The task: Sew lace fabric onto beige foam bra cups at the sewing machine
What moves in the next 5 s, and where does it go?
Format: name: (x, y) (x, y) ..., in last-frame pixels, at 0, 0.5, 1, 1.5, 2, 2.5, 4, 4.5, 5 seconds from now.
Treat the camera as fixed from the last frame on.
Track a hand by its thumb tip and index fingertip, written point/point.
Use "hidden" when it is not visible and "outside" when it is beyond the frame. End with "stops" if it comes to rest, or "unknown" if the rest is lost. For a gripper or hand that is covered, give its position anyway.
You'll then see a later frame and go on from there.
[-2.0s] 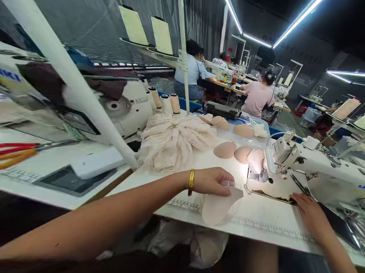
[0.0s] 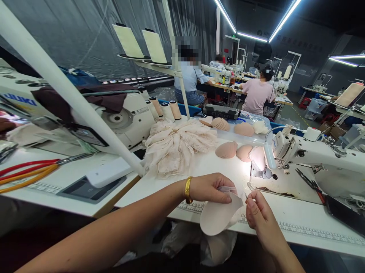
small black thread snips: (248, 197) (244, 195) (288, 198) stops
sheer cream lace piece: hidden hidden hidden (243, 174) (243, 168) (245, 165) (240, 157) (241, 158) (237, 157)
right hand: (248, 199)/(248, 208) (245, 195)/(245, 206) (285, 201)/(289, 199) (259, 194)/(251, 184) (263, 185)/(255, 186) (266, 187)/(255, 182) (269, 183)/(260, 180) (269, 183)/(260, 180) (268, 180)/(263, 179)

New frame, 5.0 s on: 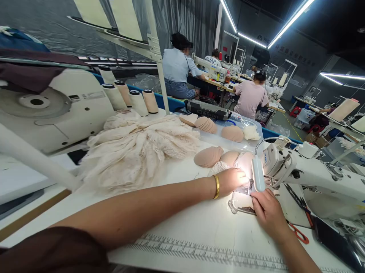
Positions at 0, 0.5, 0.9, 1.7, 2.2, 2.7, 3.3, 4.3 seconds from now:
beige foam bra cup: hidden (220, 203) (212, 240) (218, 236) (222, 234) (241, 225) (247, 210) (245, 199)
sheer cream lace piece: (221, 168) (214, 204) (208, 229) (212, 227) (216, 228) (232, 254) (244, 231) (245, 220)
left hand: (237, 186)/(243, 188) (195, 215)/(203, 200) (212, 223)/(220, 216) (216, 228)/(226, 212) (224, 215)/(224, 216) (221, 239)/(220, 251) unknown
right hand: (255, 200)/(249, 198) (246, 204)/(251, 188) (225, 257)/(233, 224) (233, 233)/(244, 206) (232, 236)/(245, 206) (254, 208)/(244, 208) (261, 200)/(249, 200) (261, 200)/(251, 195)

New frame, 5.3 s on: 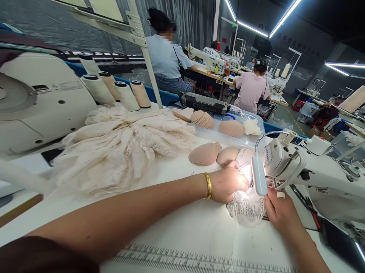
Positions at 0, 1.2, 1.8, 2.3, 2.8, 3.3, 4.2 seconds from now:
beige foam bra cup: (244, 186) (246, 185) (246, 175) stops
sheer cream lace piece: (246, 205) (248, 198) (247, 184) (247, 183) (247, 185) (247, 184) (245, 179)
left hand: (227, 193)/(237, 197) (230, 212)/(236, 203) (231, 188)/(241, 194) (233, 187)/(243, 193) (237, 190)/(250, 194) (233, 190)/(245, 196) (236, 200)/(235, 206)
right hand: (269, 197)/(261, 193) (270, 200)/(262, 201) (260, 198)/(254, 190) (261, 198)/(256, 190) (266, 194)/(264, 189) (267, 195)/(264, 193) (256, 207)/(250, 209)

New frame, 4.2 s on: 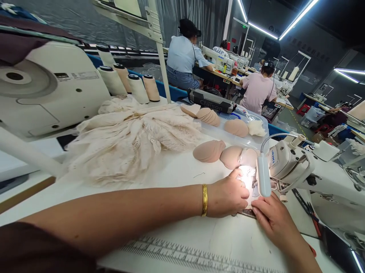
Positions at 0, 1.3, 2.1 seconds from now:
beige foam bra cup: (248, 176) (249, 168) (248, 166)
sheer cream lace piece: (248, 179) (249, 171) (248, 169)
left hand: (237, 200)/(236, 206) (225, 189)/(231, 192) unknown
right hand: (256, 209)/(250, 210) (259, 199)/(254, 196) (258, 200)/(251, 194)

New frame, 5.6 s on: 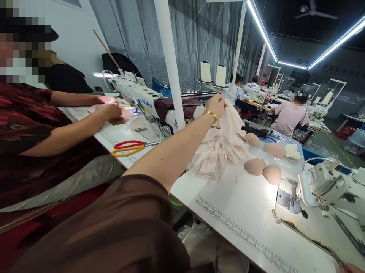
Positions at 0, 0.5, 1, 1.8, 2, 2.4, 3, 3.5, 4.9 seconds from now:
small black thread snips: hidden hidden (331, 250) (290, 228) (299, 236) (272, 227) (270, 222) (273, 228) (322, 245)
sheer cream lace piece: (229, 115) (228, 130) (246, 127) (247, 207) (248, 206) (245, 231) (247, 231) (248, 232) (260, 202)
left hand: (222, 99)/(225, 103) (236, 108)/(230, 109) (257, 142)/(260, 141) (258, 207)/(271, 193) (258, 203)/(268, 189) (265, 245)/(280, 211) (263, 250)/(281, 209) (265, 244)/(282, 207) (242, 164)/(241, 151)

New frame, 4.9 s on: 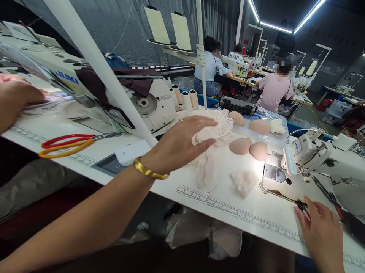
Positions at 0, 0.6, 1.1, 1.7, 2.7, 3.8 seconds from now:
sheer cream lace piece: (244, 182) (253, 194) (258, 201) (256, 200) (259, 212) (256, 159)
left hand: (221, 146)/(219, 132) (252, 191)/(248, 195) (271, 185)/(260, 180) unknown
right hand: (296, 209)/(303, 199) (258, 189)/(260, 173) (269, 188)/(268, 189) (274, 178)/(272, 187) (273, 198)/(268, 199) (282, 187)/(271, 186)

